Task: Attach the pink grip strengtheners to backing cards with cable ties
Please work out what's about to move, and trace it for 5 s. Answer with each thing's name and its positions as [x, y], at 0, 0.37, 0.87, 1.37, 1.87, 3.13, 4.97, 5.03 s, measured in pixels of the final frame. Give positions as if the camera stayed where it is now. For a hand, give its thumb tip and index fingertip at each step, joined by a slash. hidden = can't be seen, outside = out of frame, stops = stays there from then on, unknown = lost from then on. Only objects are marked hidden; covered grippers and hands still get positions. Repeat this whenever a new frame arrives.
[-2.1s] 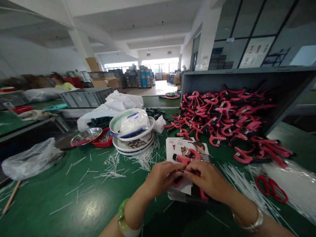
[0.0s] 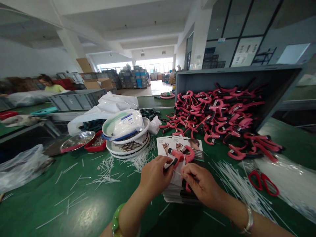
pink grip strengthener: [181, 159] [182, 159] [183, 158] [185, 159] [186, 159] [180, 158] [81, 197] [81, 197]
printed backing card: [185, 166] [185, 167] [189, 168] [189, 170] [190, 171] [185, 171] [89, 195] [89, 195]
red-handled scissors: [261, 179] [261, 179] [261, 184] [229, 174] [201, 165] [197, 169] [291, 186] [291, 186]
white cable tie: [184, 165] [183, 166] [188, 177] [188, 177] [188, 177] [180, 169] hidden hidden
left hand: [172, 167]/[172, 162] [174, 169]/[175, 163] [171, 173]/[176, 170] [184, 160]/[181, 165] [182, 160]/[179, 167] [174, 167]/[171, 165] [133, 173]/[132, 168] [152, 167]/[150, 163]
right hand: [183, 172]/[186, 181] [185, 172]/[187, 181] [240, 164]/[245, 168] unknown

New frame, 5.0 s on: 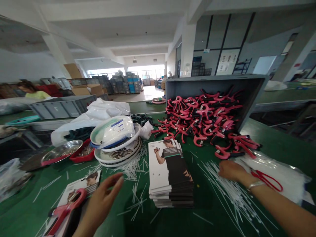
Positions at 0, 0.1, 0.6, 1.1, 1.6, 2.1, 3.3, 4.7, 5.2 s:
printed backing card: [169, 166] [169, 166] [167, 161] [172, 166] [175, 171] [180, 171] [176, 163] [178, 165] [174, 164]
white cable tie: hidden hidden hidden [218, 156] [175, 154] [174, 145] [204, 167] [185, 183] [162, 166]
left hand: [122, 181]/[121, 176] [141, 173]/[140, 169] [154, 156]/[150, 160] [164, 164]/[156, 151] [174, 171]/[171, 174] [172, 167]/[166, 171] [166, 158]/[163, 153] [167, 162]/[168, 161] [164, 159]/[166, 156]
right hand: [219, 170]/[222, 173] [220, 170]/[221, 173] [229, 160]/[231, 165] [216, 142]/[218, 144] [177, 134]/[180, 139] [179, 149]/[172, 147] [189, 165]/[184, 161] [191, 152]/[186, 151] unknown

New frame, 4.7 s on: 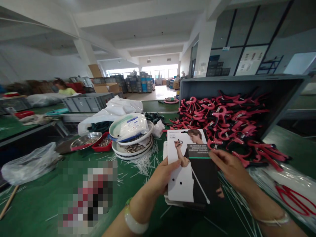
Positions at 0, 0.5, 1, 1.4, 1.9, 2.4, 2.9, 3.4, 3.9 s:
printed backing card: [192, 166] [189, 165] [173, 154] [162, 150] [161, 152] [183, 156] [184, 159] [182, 158] hidden
white cable tie: [199, 185] [177, 165] [156, 147] [155, 146] [156, 145] [173, 147] hidden hidden hidden
left hand: [182, 161]/[182, 161] [179, 159]/[180, 156] [167, 153]/[171, 155] [162, 153]/[163, 151] [163, 152]/[164, 152] [172, 155]/[173, 156] [180, 158]/[179, 155] [177, 152]/[173, 145] unknown

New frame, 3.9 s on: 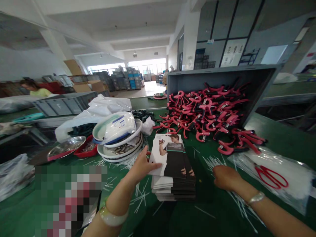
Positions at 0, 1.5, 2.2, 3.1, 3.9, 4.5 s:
printed backing card: hidden [167, 155] [170, 156] [187, 153] [188, 157] [172, 156]
white cable tie: hidden [179, 162] [175, 146] [177, 154] [182, 150] [160, 166]
right hand: [219, 179]/[216, 180] [179, 163]/[180, 163] [176, 168]/[172, 171] [188, 162]/[186, 151] [192, 170]/[187, 159] [170, 181]/[163, 173]

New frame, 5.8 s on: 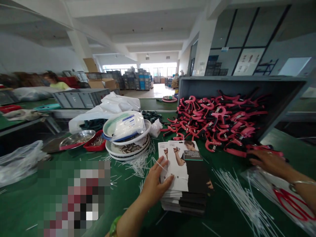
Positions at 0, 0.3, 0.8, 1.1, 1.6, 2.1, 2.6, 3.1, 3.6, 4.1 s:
printed backing card: [186, 168] [186, 169] [185, 170] [187, 173] [185, 174] [183, 179] stops
pink grip strengthener: hidden [233, 133] [184, 150] [186, 155] [183, 160] [181, 161] [182, 164] stops
white cable tie: [185, 147] [185, 147] [185, 147] [185, 147] [185, 147] [185, 150] [182, 153] stops
left hand: [170, 176]/[166, 160] [178, 181]/[181, 165] [181, 178]/[183, 178] [182, 182]/[183, 180] [182, 173]/[181, 169] [188, 147]/[186, 146] [185, 155]/[186, 154] [182, 157]/[184, 157] stops

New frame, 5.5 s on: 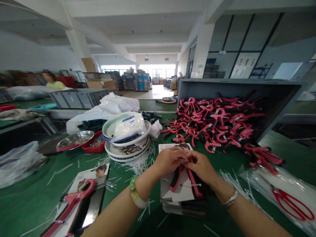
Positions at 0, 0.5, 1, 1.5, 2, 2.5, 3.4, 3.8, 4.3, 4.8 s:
white cable tie: [195, 185] [195, 185] [195, 185] [195, 185] [195, 185] [185, 188] [182, 176] [183, 176] [180, 177] [184, 177]
left hand: [187, 161]/[188, 161] [188, 158]/[190, 158] [182, 166]/[184, 160] [184, 165]/[186, 162] [186, 164]/[186, 160] [165, 177]/[166, 175] [175, 177]/[180, 175] [177, 177]/[181, 175] [185, 179]/[186, 177] [182, 179]/[181, 179]
right hand: [182, 161]/[185, 162] [185, 159]/[181, 159] [188, 168]/[188, 174] [185, 172]/[190, 178] [189, 175]/[191, 181] [195, 195]/[193, 197] [181, 177]/[181, 163] [181, 178]/[179, 165] [181, 187]/[174, 165] [182, 181]/[187, 180]

